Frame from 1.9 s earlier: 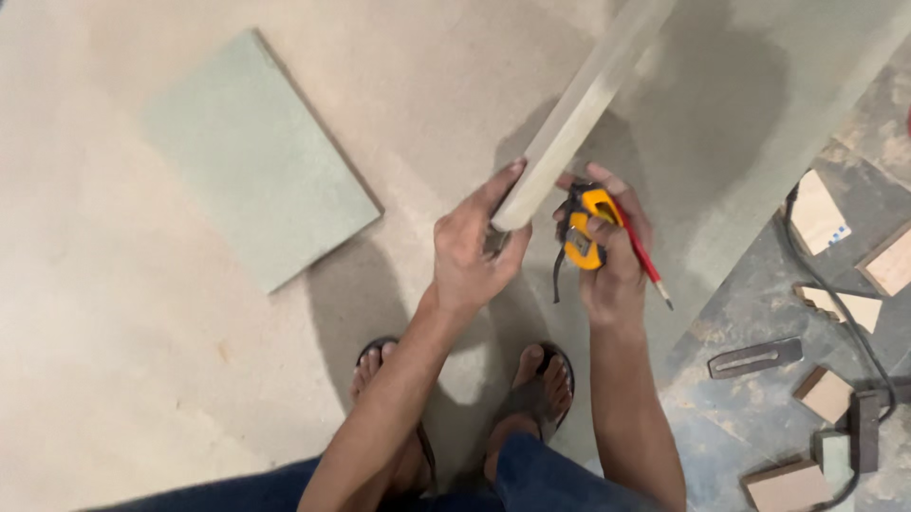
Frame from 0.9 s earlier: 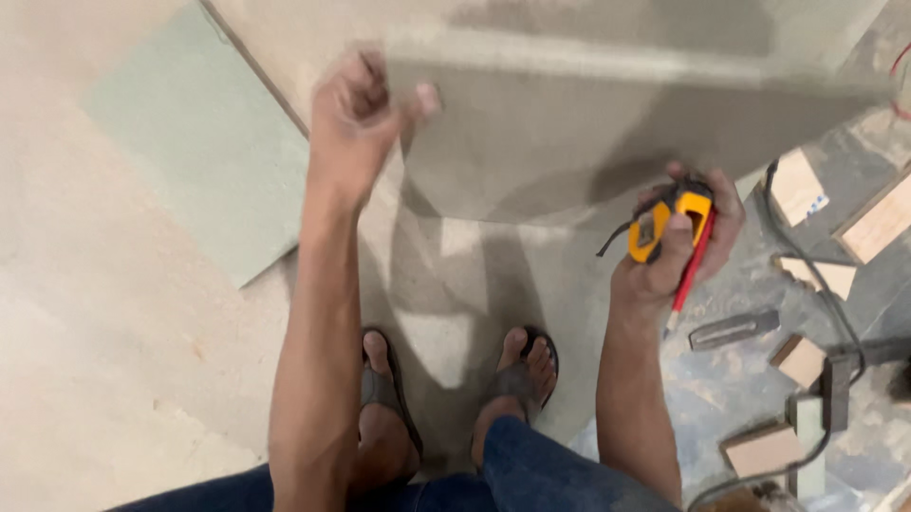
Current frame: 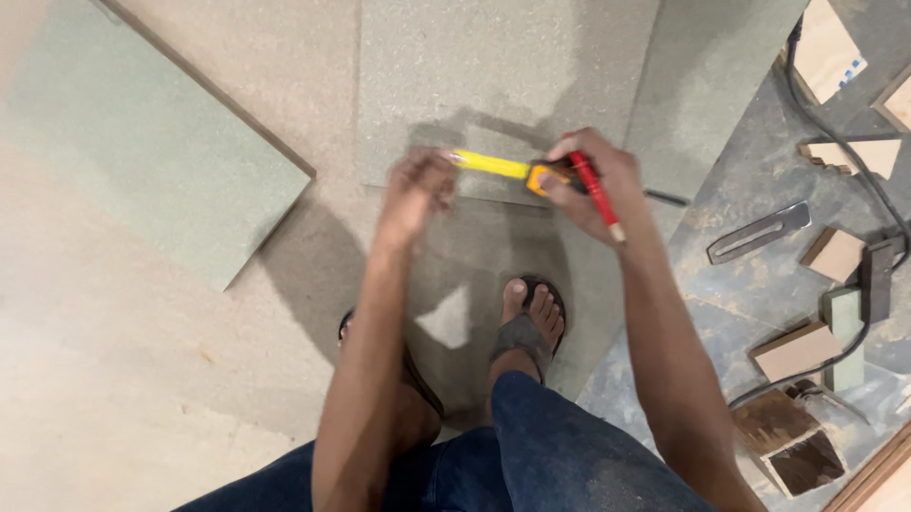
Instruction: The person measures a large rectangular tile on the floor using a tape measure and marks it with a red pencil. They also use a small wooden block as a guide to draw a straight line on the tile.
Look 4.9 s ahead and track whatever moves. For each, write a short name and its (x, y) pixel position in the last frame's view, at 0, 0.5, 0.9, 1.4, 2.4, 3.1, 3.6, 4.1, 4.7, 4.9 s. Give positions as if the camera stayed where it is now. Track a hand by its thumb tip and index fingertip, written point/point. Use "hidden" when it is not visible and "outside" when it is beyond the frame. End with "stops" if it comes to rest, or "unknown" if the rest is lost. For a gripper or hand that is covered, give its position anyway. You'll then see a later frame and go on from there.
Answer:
yellow and black tape measure: (552, 178) (630, 177) (647, 177) (632, 183) (461, 269) (462, 208) (462, 222) (445, 255) (455, 236) (479, 191)
red pencil: (596, 195) (669, 188) (687, 191) (670, 199) (501, 264) (505, 216) (503, 228) (475, 268) (490, 249) (516, 205)
left hand: (447, 162)/(452, 160) (352, 138)/(344, 147) (347, 147)/(341, 159) (333, 152)/(332, 160) (443, 44)/(436, 55) (467, 117)/(456, 125) (463, 124)/(454, 133) (449, 163)/(435, 171) (444, 140)/(434, 158) (469, 130)/(464, 137)
right hand: (538, 182)/(556, 157) (622, 173)/(657, 149) (643, 164)/(679, 146) (630, 171)/(661, 155) (460, 249)/(446, 238) (477, 182)/(463, 170) (479, 197)/(463, 183) (460, 238)/(452, 214) (465, 215)/(465, 200) (491, 172)/(490, 150)

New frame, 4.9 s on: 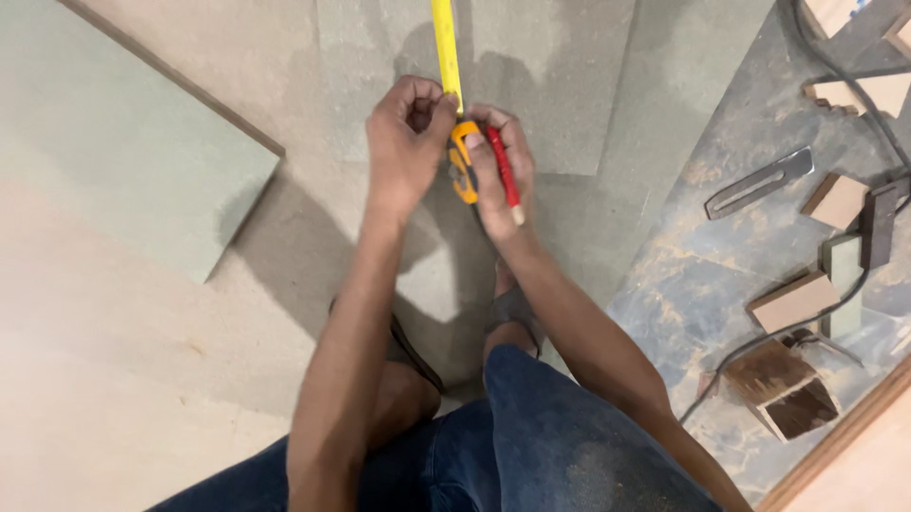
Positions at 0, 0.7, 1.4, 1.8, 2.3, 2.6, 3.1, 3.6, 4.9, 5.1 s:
large grey-green square tile: (477, 50) (477, 50) (479, 9) outside outside (554, 2) (569, 41) (578, 31) stops
yellow and black tape measure: (465, 161) (496, 25) outside outside outside (358, 47) (332, 146) (433, 68) (586, 147) (636, 130)
red pencil: (505, 174) (546, 83) (558, 151) (563, 119) (645, 72) (654, 49) (623, 71) (553, 71) (582, 170) (637, 167)
left hand: (449, 94)/(445, 102) outside outside outside outside (389, 30)/(371, 11) (362, 142)/(347, 133) (442, 47)/(444, 41) (488, 6)/outside (488, 29)/outside
right hand: (476, 139)/(474, 115) (541, 21)/outside (546, 122)/(564, 81) (542, 105)/(566, 65) (619, 60)/(653, 16) (644, 32)/outside (611, 51)/(662, 11) (534, 39)/outside (570, 157)/(584, 118) (623, 148)/(640, 116)

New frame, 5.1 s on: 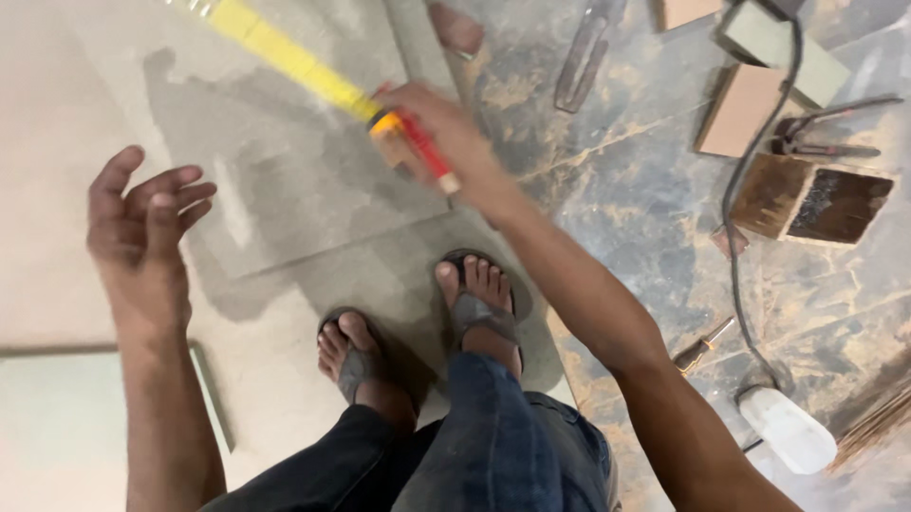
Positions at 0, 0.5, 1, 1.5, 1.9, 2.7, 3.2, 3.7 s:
large grey-green square tile: (270, 100) (270, 100) (274, 114) (239, 94) (236, 70) (219, 85) (226, 87) (253, 69)
yellow and black tape measure: (387, 124) (524, 113) (517, 94) stops
red pencil: (423, 145) (539, 115) (436, 66) (348, 71) (350, 67) (340, 66) (328, 91) (400, 115)
left hand: (167, 191)/(142, 161) (212, 190)/(216, 167) (229, 170)/(183, 133) (226, 158)/(183, 123) (229, 150)/(177, 115) (224, 149)/(169, 113) (204, 200)/(190, 161) (315, 42)/(315, 2)
right hand: (396, 142)/(381, 109) (513, 87)/(536, 68) (431, 25)/(422, 1) (327, 72)/(315, 19) (321, 65)/(307, 9) (308, 62)/(291, 5) (307, 92)/(296, 29) (365, 96)/(370, 45)

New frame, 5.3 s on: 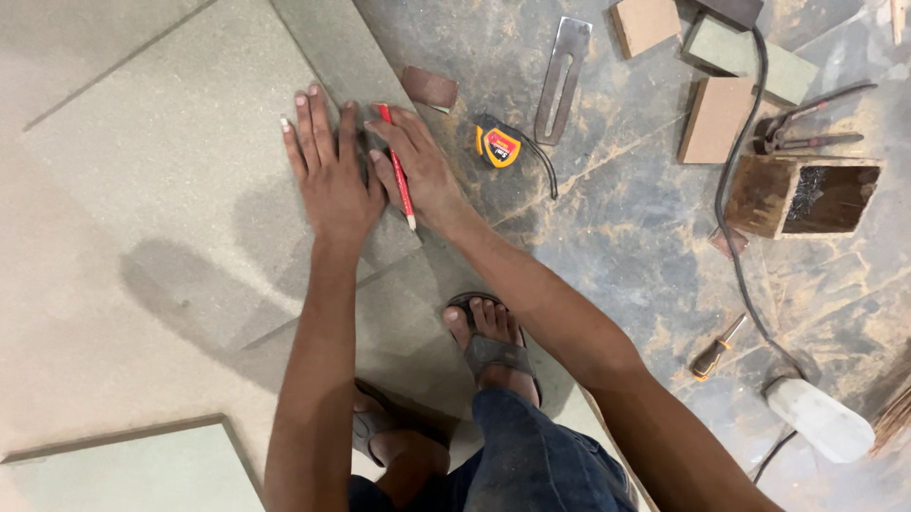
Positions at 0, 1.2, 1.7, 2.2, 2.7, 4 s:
large grey-green square tile: (225, 164) (227, 188) stops
red pencil: (399, 168) (621, 61) (631, 61) (523, 41) hidden (369, 124)
left hand: (376, 145)/(348, 95) (373, 170)/(354, 121) (378, 185)/(359, 139) (382, 185)/(364, 137) (381, 189)/(364, 145) (284, 186)/(240, 171)
right hand: (362, 144)/(357, 105) (594, 22)/outside (606, 20)/outside outside unknown

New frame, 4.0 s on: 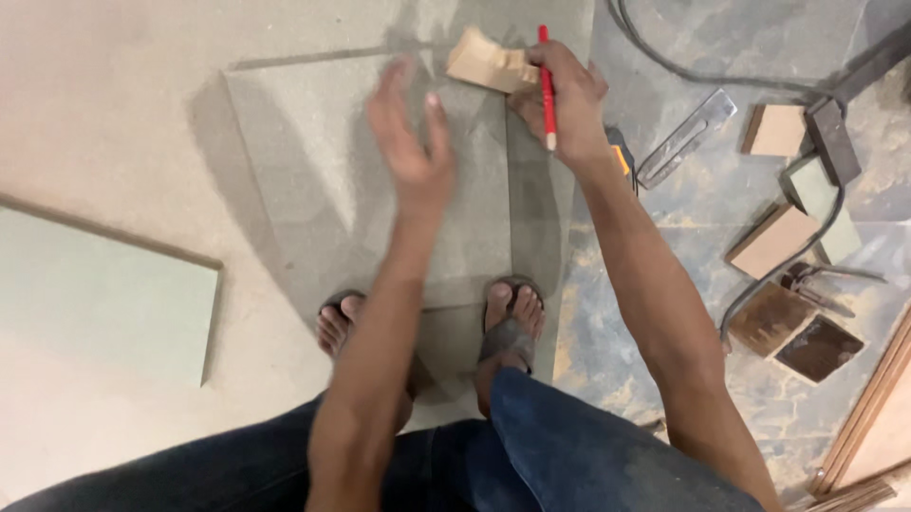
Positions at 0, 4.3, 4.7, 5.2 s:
large grey-green square tile: (382, 178) (382, 178) (380, 162) (271, 151)
red pencil: (547, 88) (562, 59) (562, 137) (506, 356)
wooden block with a scalloped edge: (491, 64) hidden hidden outside
left hand: (437, 95)/(411, 58) (308, 144)/(234, 126) (250, 99)/(203, 107) outside
right hand: (508, 92)/(522, 45) (550, 5)/outside (523, 101)/(537, 85) (416, 335)/(470, 300)

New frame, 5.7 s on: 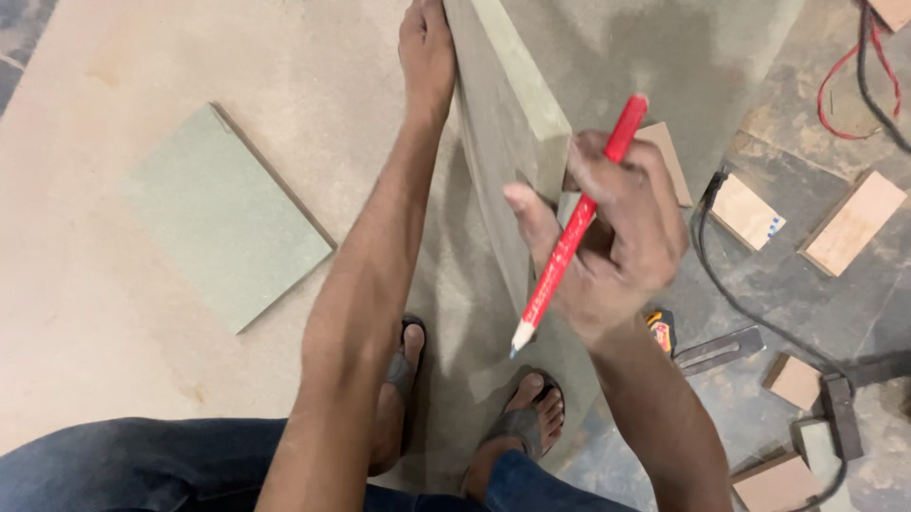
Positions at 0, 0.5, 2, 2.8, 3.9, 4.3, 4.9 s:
large grey-green square tile: (505, 114) (515, 111) (562, 75) (511, 115) (577, 144) (591, 160) (578, 176)
red pencil: (581, 223) (585, 199) (621, 271) (650, 258) hidden hidden (601, 238)
left hand: outside outside/(453, 12) (590, 139)/(519, 58) (442, 196)/(441, 204) (586, 252)/(557, 187) (614, 270)/(582, 195) (595, 265)/(561, 197)
right hand: (504, 189)/(575, 150) (507, 164)/(582, 133) (593, 225)/(565, 230) (627, 208)/(612, 212) (545, 255)/(537, 252) (567, 250)/(556, 239) (572, 239)/(576, 222)

